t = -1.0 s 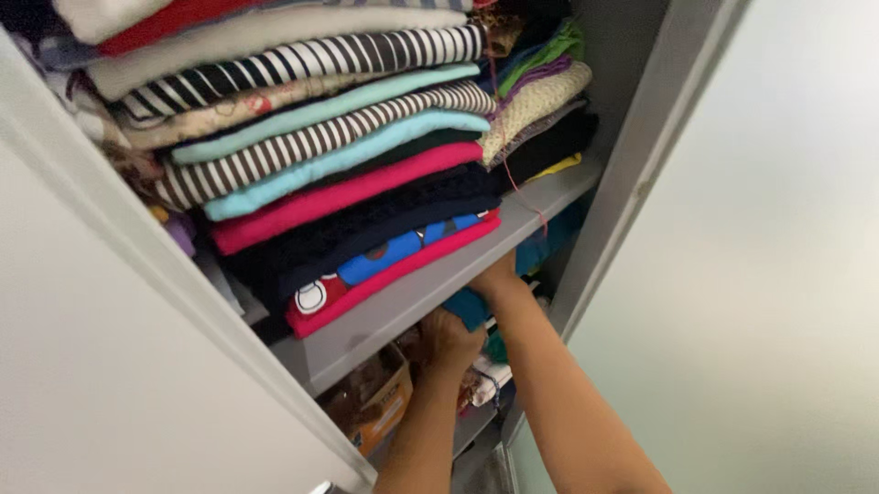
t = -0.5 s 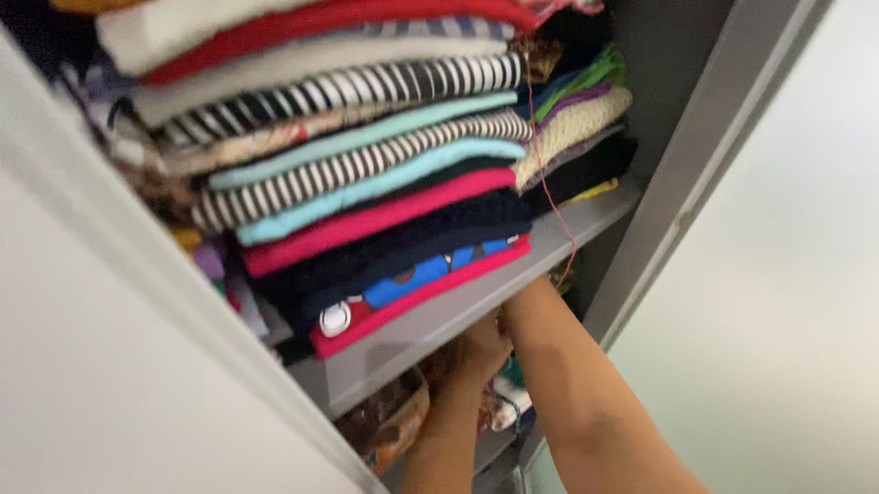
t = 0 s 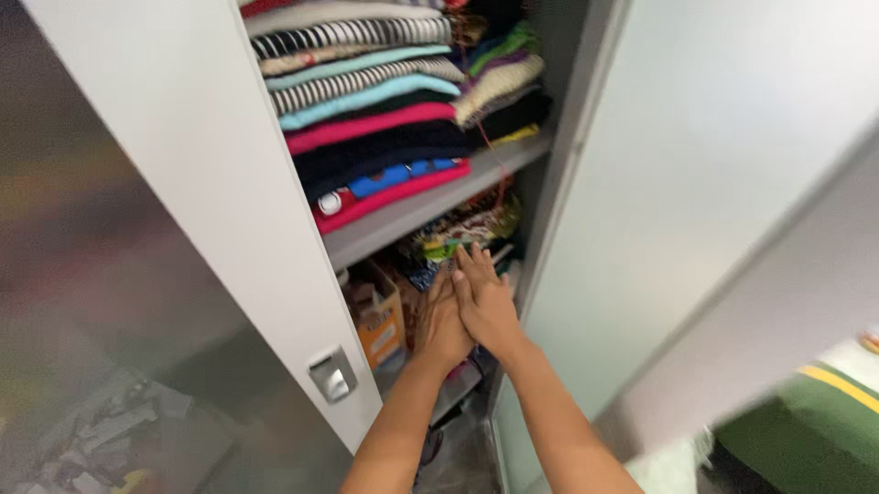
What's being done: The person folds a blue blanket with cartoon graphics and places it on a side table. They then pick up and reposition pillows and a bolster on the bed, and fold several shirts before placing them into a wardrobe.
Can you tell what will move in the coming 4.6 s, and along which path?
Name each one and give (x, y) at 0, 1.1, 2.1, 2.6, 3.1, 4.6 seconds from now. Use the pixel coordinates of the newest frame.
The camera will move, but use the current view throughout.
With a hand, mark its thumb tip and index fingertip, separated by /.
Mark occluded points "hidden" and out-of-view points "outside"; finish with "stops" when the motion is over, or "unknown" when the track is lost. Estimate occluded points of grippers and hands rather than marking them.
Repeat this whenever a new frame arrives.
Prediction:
white-framed frosted glass wardrobe door: (151, 288) hidden hidden hidden hidden (165, 369)
left hand: (484, 302)/(472, 258) outside outside outside outside outside
right hand: (457, 272)/(461, 244) outside outside outside outside (373, 375)/(370, 343)

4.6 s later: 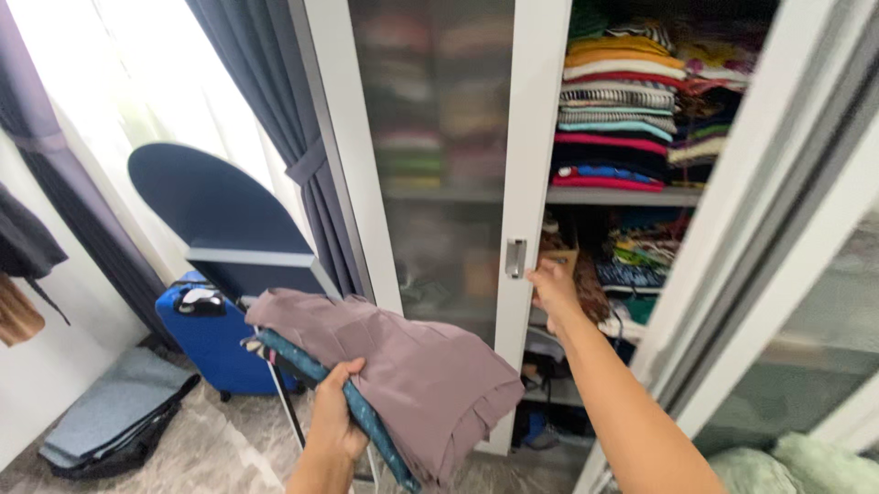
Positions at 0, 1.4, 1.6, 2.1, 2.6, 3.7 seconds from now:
stack of folded clothes with mauve top: (391, 380) (269, 408) (203, 444) (239, 457) (472, 166) (492, 71)
white-framed frosted glass wardrobe door: (442, 185) (263, 170) (201, 185) (189, 49) stops
left hand: (359, 362)/(378, 357) (213, 391)/(231, 388) (134, 433)/(159, 428) (171, 444)/(185, 432) (493, 131)/(488, 114) outside
right hand: (528, 272)/(540, 262) (300, 272)/(323, 259) (225, 281)/(250, 268) (266, 335)/(273, 302) (487, 254)/(532, 150) (520, 112)/(544, 79)

